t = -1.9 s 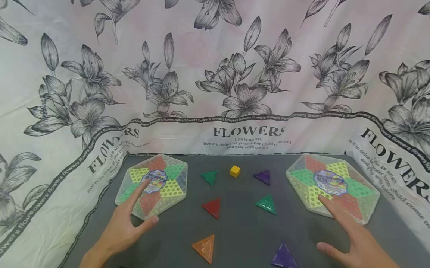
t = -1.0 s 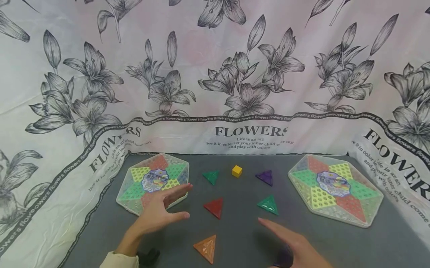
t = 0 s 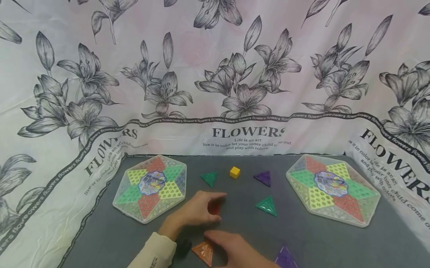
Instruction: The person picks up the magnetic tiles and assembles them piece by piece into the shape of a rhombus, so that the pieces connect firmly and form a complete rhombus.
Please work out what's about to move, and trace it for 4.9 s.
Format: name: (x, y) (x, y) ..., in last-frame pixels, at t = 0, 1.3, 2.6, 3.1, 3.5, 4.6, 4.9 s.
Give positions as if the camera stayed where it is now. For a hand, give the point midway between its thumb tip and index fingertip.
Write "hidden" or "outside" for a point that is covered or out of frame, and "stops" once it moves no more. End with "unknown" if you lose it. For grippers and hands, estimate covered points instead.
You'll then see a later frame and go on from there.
red triangular magnetic tile: (214, 208) (196, 229) (204, 240) (205, 239) (206, 239) (219, 242) (219, 243)
orange triangular magnetic tile: (205, 252) (224, 243) (214, 240) (215, 241) (215, 241) (220, 232) (220, 232)
left hand: (227, 206) (206, 225) (209, 237) (215, 237) (213, 232) (218, 242) (220, 244)
right hand: (209, 249) (228, 238) (221, 236) (219, 237) (219, 237) (226, 245) (226, 245)

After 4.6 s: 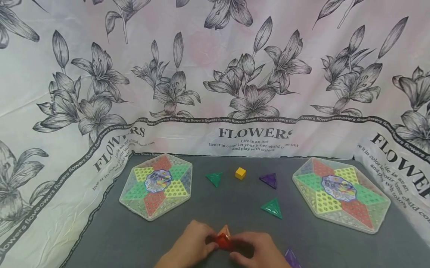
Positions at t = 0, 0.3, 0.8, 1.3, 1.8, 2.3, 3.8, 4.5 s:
green triangular magnetic tile: (215, 179) (215, 179) (215, 179) (215, 179) (215, 179) (215, 179) (216, 179) (212, 193)
left hand: (223, 243) (225, 245) (225, 246) (218, 229) (210, 192) (212, 177) (222, 180) (218, 193)

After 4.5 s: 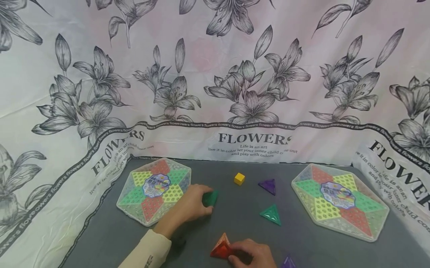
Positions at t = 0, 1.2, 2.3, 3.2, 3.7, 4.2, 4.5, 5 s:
red triangular magnetic tile: (222, 251) (222, 250) (221, 251) (225, 249) (225, 248) (220, 248) (199, 238) (187, 233)
orange triangular magnetic tile: (224, 239) (224, 239) (223, 239) (226, 240) (226, 240) (223, 240) (203, 233) (190, 227)
green triangular magnetic tile: (211, 198) (210, 239) (212, 239) (218, 241) (218, 240) (216, 235) (197, 226) (184, 222)
left hand: (217, 198) (209, 233) (215, 231) (228, 243) (229, 241) (222, 237) (205, 229) (193, 217)
right hand: (231, 251) (230, 251) (230, 251) (230, 251) (230, 250) (230, 252) (244, 245) (280, 227)

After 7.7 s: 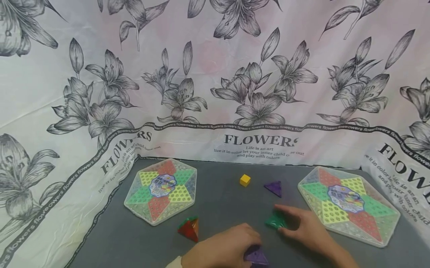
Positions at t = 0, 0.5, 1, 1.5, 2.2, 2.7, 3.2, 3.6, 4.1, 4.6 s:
green triangular magnetic tile: (276, 221) (274, 238) (273, 244) (261, 248) (259, 248) (258, 249) (256, 251) (256, 248) (247, 245) (247, 245)
purple triangular magnetic tile: (257, 257) (246, 249) (243, 244) (247, 247) (248, 247) (248, 248) (247, 246) (247, 247) (246, 234) (246, 234)
left hand: (260, 259) (249, 242) (244, 241) (247, 242) (245, 243) (247, 244) (253, 252) (252, 251) (248, 244) (247, 243)
right hand: (278, 217) (275, 234) (278, 242) (268, 245) (265, 244) (258, 243) (254, 241) (258, 243) (254, 246) (258, 235)

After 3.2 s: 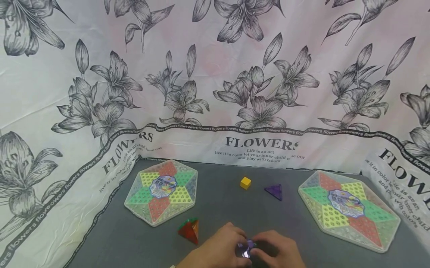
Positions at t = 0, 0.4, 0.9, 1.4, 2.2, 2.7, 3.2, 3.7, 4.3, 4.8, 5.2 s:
green triangular magnetic tile: (256, 253) (257, 250) (247, 247) stops
purple triangular magnetic tile: (247, 249) (247, 249) (246, 236) stops
purple triangular magnetic tile: (275, 191) (275, 191) (275, 191) (275, 191) (275, 191) (274, 191) (275, 190) (274, 194) (277, 217) (274, 226) (272, 233)
left hand: (253, 255) (252, 254) (248, 246) stops
right hand: (254, 244) (258, 246) (255, 248) (258, 238) (280, 191) (280, 185) (277, 186) (276, 190) (279, 214) (277, 223) (278, 229)

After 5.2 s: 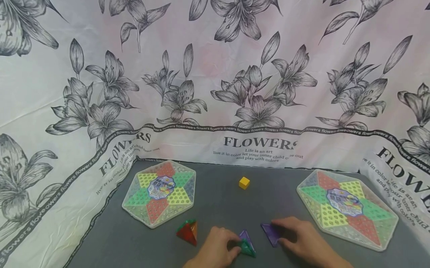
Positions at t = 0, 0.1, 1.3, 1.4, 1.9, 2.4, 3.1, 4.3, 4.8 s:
green triangular magnetic tile: (247, 249) (247, 249) (253, 248) (253, 249) (253, 249) (252, 247) (251, 246) (264, 246) (268, 247)
purple triangular magnetic tile: (245, 237) (245, 237) (251, 236) (251, 237) (251, 236) (250, 235) (250, 235) (260, 234) (262, 237)
purple triangular magnetic tile: (271, 233) (270, 235) (261, 240) (261, 240) (261, 238) (260, 237) (259, 237) (266, 236) (268, 236)
left hand: (245, 245) (245, 244) (252, 245) (252, 245) (252, 246) (252, 245) (251, 244) (263, 252) (263, 252)
right hand: (277, 229) (274, 231) (268, 237) (267, 237) (265, 235) (259, 236) (255, 239) (268, 240) (272, 241)

